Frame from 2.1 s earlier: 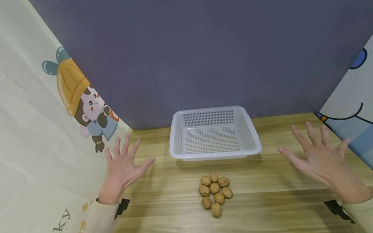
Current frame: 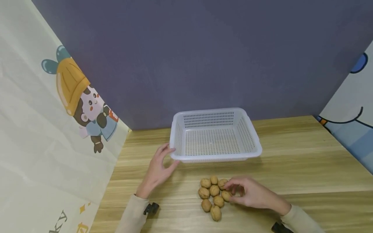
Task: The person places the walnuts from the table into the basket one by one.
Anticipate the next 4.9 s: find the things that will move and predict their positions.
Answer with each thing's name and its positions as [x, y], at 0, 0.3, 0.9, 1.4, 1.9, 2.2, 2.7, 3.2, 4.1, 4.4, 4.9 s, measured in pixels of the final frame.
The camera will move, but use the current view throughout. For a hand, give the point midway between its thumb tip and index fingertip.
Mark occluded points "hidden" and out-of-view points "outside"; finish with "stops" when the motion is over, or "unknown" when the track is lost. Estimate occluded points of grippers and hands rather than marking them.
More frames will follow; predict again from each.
brown walnut: [226, 195] [227, 196] [228, 197] [228, 192] [231, 181] [232, 164] [225, 135] [217, 114] [217, 119] [217, 125] [217, 131]
right hand: [228, 197] [229, 199] [228, 201] [230, 196] [234, 184] [235, 167] [228, 137] [219, 115] [220, 120] [219, 125] [219, 130]

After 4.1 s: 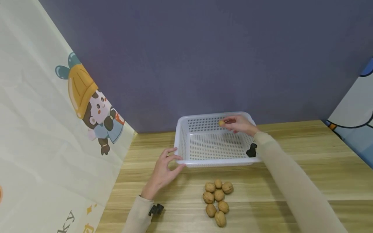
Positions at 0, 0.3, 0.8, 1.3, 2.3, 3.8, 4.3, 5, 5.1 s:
brown walnut: [221, 124] [221, 129] [221, 135] [222, 137] stops
right hand: [224, 124] [223, 129] [223, 134] [225, 137] [227, 123] [228, 188] [228, 190] stops

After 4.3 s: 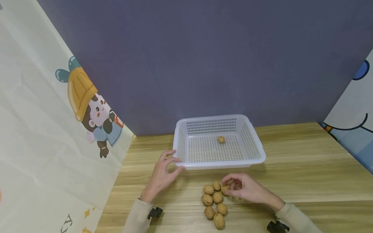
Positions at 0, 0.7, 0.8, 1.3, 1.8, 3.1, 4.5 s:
brown walnut: [226, 190] [227, 188] [227, 188] [228, 186] [228, 180] [210, 129] [211, 132]
right hand: [226, 191] [229, 191] [229, 191] [230, 188] [231, 184] [213, 129] [213, 131]

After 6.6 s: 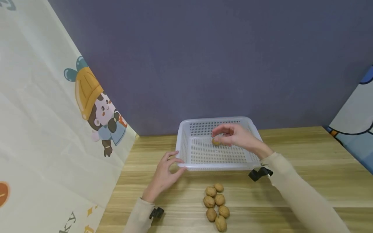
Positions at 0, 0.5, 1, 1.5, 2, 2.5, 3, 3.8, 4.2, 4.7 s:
brown walnut: [219, 188] [219, 188] [219, 188] [218, 186] [219, 188] [220, 184] [218, 174] [211, 132] [213, 123] [220, 128]
right hand: [216, 138] [214, 173] [220, 188] [220, 189] [221, 191] [222, 187] [220, 175] [213, 132] [215, 122] [221, 128]

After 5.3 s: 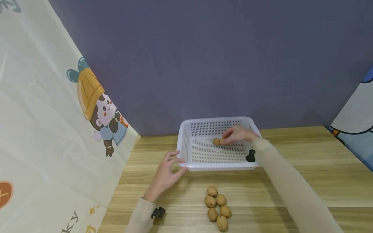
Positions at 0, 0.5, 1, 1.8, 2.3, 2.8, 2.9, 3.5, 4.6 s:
right hand: [224, 140] [225, 143] [225, 144] [223, 132] [222, 158] [229, 190] [230, 195] [228, 207] [229, 220]

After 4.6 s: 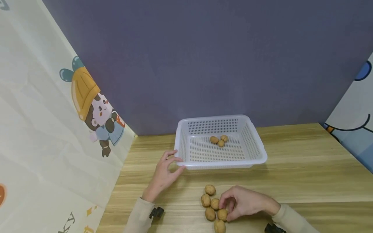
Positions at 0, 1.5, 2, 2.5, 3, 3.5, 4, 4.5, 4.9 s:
brown walnut: [223, 214] [211, 157] [206, 131] [203, 123] [203, 129] [206, 139] [208, 142] stops
right hand: [227, 218] [216, 159] [209, 132] [205, 123] [206, 130] [208, 139] [209, 142] [208, 135] [208, 138]

